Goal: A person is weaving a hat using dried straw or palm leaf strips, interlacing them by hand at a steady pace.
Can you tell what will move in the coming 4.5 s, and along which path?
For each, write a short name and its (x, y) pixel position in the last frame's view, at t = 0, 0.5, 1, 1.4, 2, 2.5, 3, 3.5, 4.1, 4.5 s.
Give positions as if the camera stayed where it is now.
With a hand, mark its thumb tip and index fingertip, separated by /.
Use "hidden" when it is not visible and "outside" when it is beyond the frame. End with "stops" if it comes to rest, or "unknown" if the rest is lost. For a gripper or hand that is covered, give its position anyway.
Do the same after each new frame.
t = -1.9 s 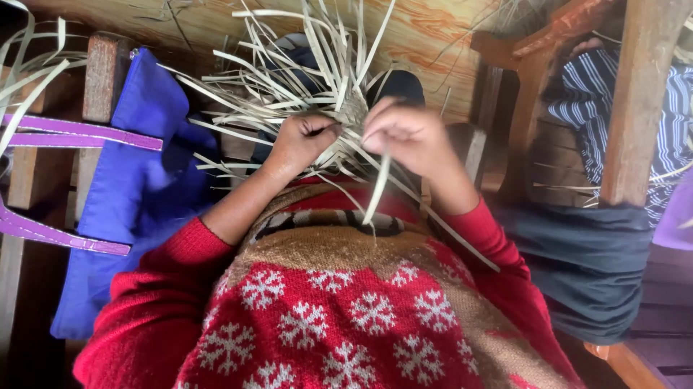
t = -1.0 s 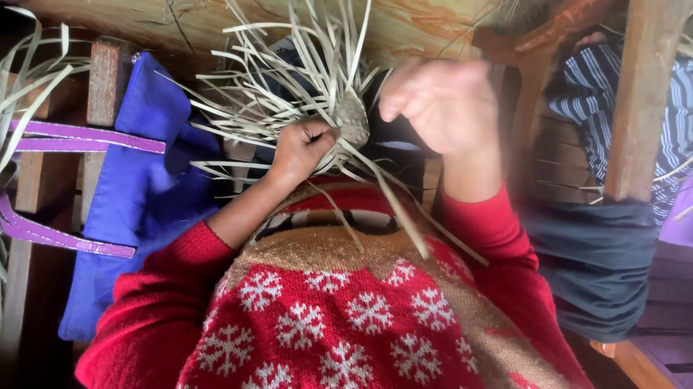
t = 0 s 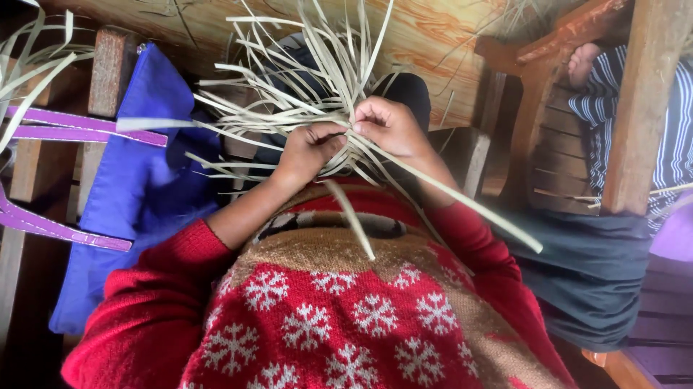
partly woven straw hat with loose strips: (340, 123) (343, 123) (348, 118) (348, 116) (348, 120) (347, 123) (350, 124) stops
left hand: (349, 136)/(351, 126) (356, 127)/(356, 122) (349, 115)/(357, 113) (351, 126)/(355, 120) (352, 125)/(355, 126) (353, 137)/(353, 141) (350, 126)/(354, 127) (349, 129)/(351, 139) (352, 126)/(355, 137) (357, 137)/(355, 145)
right hand: (352, 127)/(353, 120) (351, 118)/(348, 110) (358, 109)/(363, 104) (356, 111)/(361, 107) (358, 137)/(359, 135) (349, 113)/(346, 115) (365, 131)/(361, 132) (344, 100)/(353, 102) (364, 114)/(369, 116) (357, 115)/(360, 115)

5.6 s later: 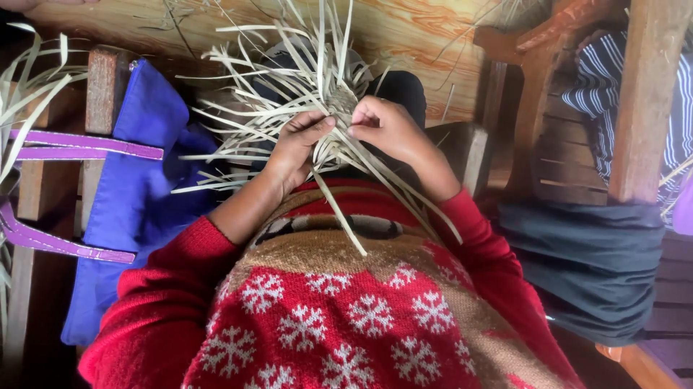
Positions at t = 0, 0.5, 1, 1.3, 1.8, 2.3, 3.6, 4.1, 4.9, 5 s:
partly woven straw hat with loose strips: (335, 117) (328, 117) (334, 119) (337, 119) (334, 122) (336, 125) (356, 121) (369, 47) (335, 91) (335, 93)
left hand: (333, 116)/(330, 115) (326, 115)/(317, 106) (338, 125)/(331, 111) (345, 130)/(338, 110) (320, 115)/(322, 121) (331, 112)/(334, 106) (389, 115)/(393, 110) (390, 4)/(384, 30) (327, 93)/(326, 83) (327, 97)/(325, 89)
right hand: (346, 134)/(354, 121) (339, 109)/(336, 101) (346, 106)/(343, 106) (351, 106)/(349, 103) (343, 101)/(340, 95) (349, 115)/(349, 109) (389, 101)/(385, 98) (363, 47)/(382, 67) (353, 122)/(354, 119) (364, 114)/(364, 108)

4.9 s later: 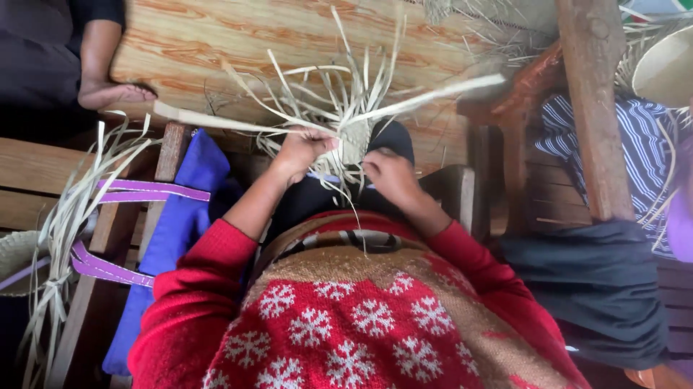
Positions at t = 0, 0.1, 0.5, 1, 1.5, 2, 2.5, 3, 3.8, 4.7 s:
left hand: (341, 141)/(339, 135) (340, 145)/(338, 140) (344, 148)/(346, 143) (355, 149)/(356, 145) (363, 149)/(366, 145) (357, 147)/(358, 147) (357, 154)/(356, 139) (360, 157)/(361, 150) (351, 146)/(352, 143) (362, 143)/(359, 145)
right hand: (362, 165)/(362, 162) (371, 157)/(370, 153) (362, 135)/(356, 127) (362, 130)/(358, 125) (357, 142)/(355, 140) (370, 147)/(367, 142) (369, 151)/(363, 138) (364, 150)/(360, 145) (369, 144)/(370, 144) (366, 145)/(366, 143)

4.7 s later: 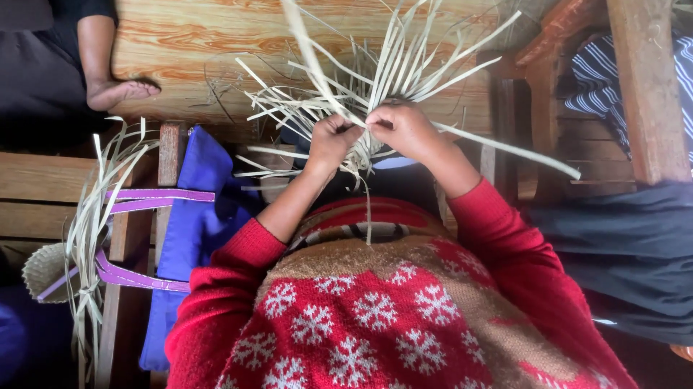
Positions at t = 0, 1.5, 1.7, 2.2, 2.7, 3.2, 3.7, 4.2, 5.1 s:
partly woven straw hat with loose strips: (360, 130) (342, 120) (341, 122) (342, 128) (350, 138) (354, 142) (354, 147) stops
left hand: (365, 125)/(362, 128) (287, 178)/(282, 177) (293, 199)/(334, 191) (333, 121)/(328, 132) (356, 142)/(358, 134) (352, 145)/(358, 140) (351, 150)/(357, 150) (368, 154)/(363, 149) (359, 154)/(360, 152)
right hand: (369, 128)/(368, 126) (352, 115)/(353, 114) (353, 109)/(353, 105) (350, 125)/(349, 126) (360, 127)/(362, 125) (363, 139)/(367, 137) (363, 145)/(364, 140) (361, 144)/(361, 141) (362, 153)/(365, 149)

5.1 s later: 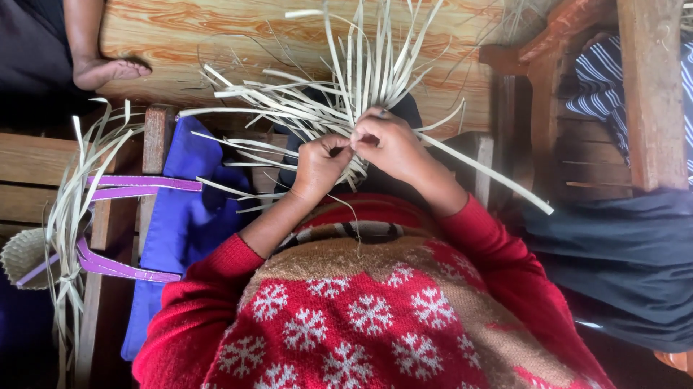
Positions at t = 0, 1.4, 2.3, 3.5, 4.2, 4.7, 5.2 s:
left hand: (353, 146)/(354, 143) (352, 145)/(347, 147) (354, 146)/(353, 153) (353, 143)/(351, 155) (366, 148)/(363, 154) (362, 146)/(362, 147) (347, 150)/(349, 148)
right hand: (355, 145)/(359, 141) (360, 160)/(359, 153) (360, 138)/(373, 141) (360, 169)/(358, 164) (361, 143)/(360, 141) (345, 166)/(343, 173) (319, 148)/(324, 153)

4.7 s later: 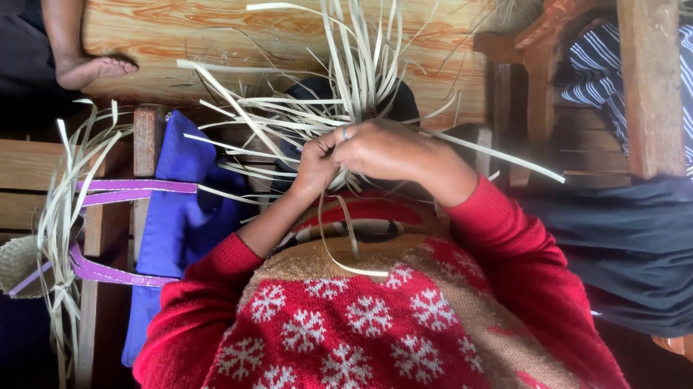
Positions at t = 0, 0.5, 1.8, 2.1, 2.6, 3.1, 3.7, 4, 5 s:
left hand: (357, 143)/(357, 144) (342, 147)/(344, 145) (354, 143)/(359, 150) (346, 139)/(353, 149) (351, 139)/(357, 141) (350, 146)/(356, 142) (349, 140)/(351, 141) stops
right hand: (341, 164)/(339, 171) (314, 147)/(318, 152) (357, 167)/(355, 162) (360, 173)/(358, 174) (356, 123)/(354, 120) (450, 85)/(360, 80) (353, 136)/(357, 134) (365, 142)/(366, 142) (344, 123)/(331, 124)

